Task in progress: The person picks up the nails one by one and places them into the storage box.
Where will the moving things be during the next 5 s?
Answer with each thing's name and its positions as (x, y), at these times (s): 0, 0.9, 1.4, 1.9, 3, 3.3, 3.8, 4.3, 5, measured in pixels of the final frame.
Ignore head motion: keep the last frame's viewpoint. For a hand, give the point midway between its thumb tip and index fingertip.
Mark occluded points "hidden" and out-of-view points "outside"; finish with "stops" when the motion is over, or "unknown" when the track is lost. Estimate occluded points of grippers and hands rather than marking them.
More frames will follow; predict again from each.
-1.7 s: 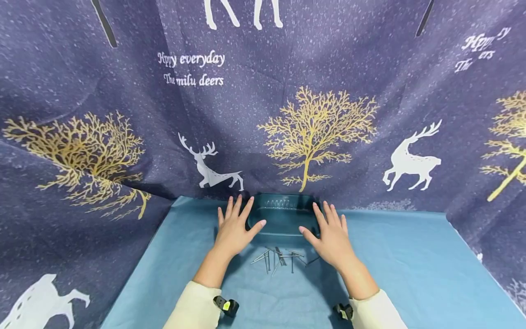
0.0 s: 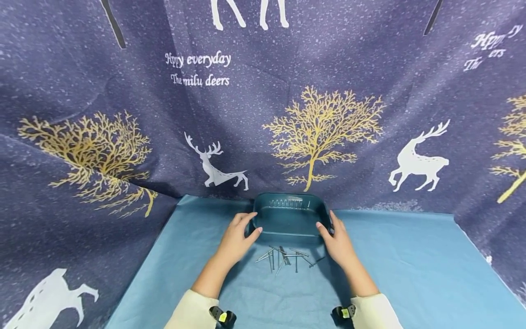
thin metal nail: (270, 262) (270, 262) (270, 262) (270, 262) (268, 256) (268, 255) (268, 252) (270, 243) (271, 231)
left hand: (258, 221) (264, 242) (268, 253) (268, 256) (266, 256) (265, 255) (267, 250) (269, 242) (272, 232)

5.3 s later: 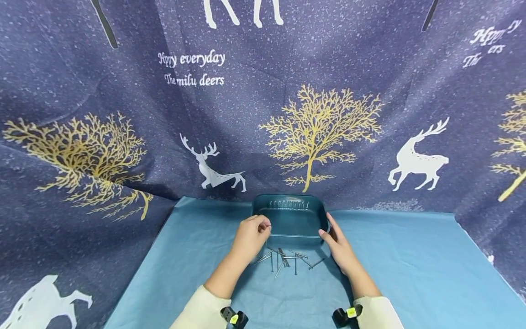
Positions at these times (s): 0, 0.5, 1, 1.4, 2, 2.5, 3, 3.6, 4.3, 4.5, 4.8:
thin metal nail: (269, 228) (268, 218) (268, 215) hidden hidden hidden hidden hidden hidden hidden hidden
left hand: (269, 228) (269, 219) (268, 215) (270, 210) (272, 212) (273, 219) (271, 229) (269, 236) (268, 244) (266, 246) (263, 254)

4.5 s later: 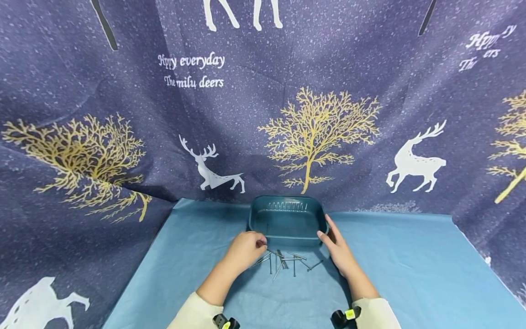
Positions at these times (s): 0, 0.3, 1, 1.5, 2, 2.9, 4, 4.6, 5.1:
thin metal nail: (264, 258) (265, 258) (266, 258) (267, 257) (268, 255) (271, 248) (269, 228) (267, 222) (267, 215)
left hand: (264, 247) (261, 255) (259, 261) (259, 262) (260, 258) (261, 253) (264, 236) (263, 228) (263, 223)

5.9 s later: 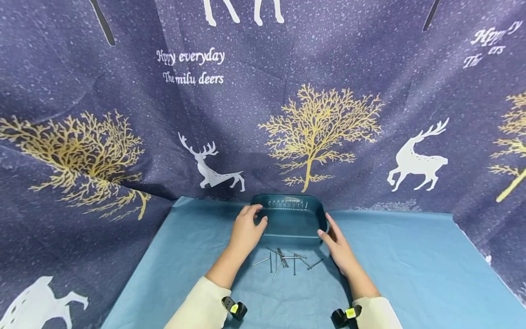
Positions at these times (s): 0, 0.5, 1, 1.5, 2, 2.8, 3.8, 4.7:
thin metal nail: (261, 262) (261, 262) (261, 262) (261, 262) (261, 262) (261, 262) (266, 258) (267, 252)
left hand: (264, 212) (264, 216) (266, 223) (266, 231) (267, 239) (264, 253) (261, 261) (262, 257)

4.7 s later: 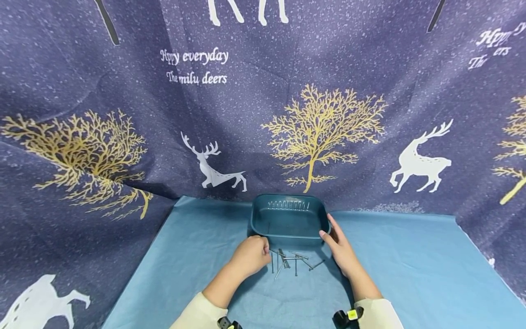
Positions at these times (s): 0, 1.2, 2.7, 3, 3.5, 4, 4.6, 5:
thin metal nail: (269, 252) (269, 239) (264, 214) hidden hidden hidden hidden hidden
left hand: (264, 257) (267, 242) (263, 217) (263, 210) (263, 211) (264, 218) (265, 226) (266, 232)

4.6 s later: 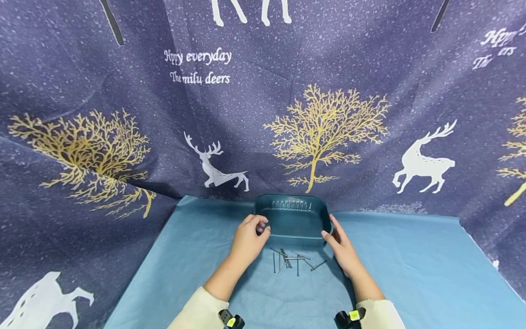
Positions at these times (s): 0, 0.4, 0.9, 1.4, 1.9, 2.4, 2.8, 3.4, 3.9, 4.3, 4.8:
thin metal nail: (275, 263) (275, 263) (275, 263) (275, 263) (275, 263) (275, 263) (273, 259) (271, 258) (271, 258) (272, 254) (275, 249)
left hand: (267, 226) (268, 232) (270, 240) (272, 247) (273, 255) (274, 263) (269, 262) (266, 261) (267, 263) (266, 261) (269, 257)

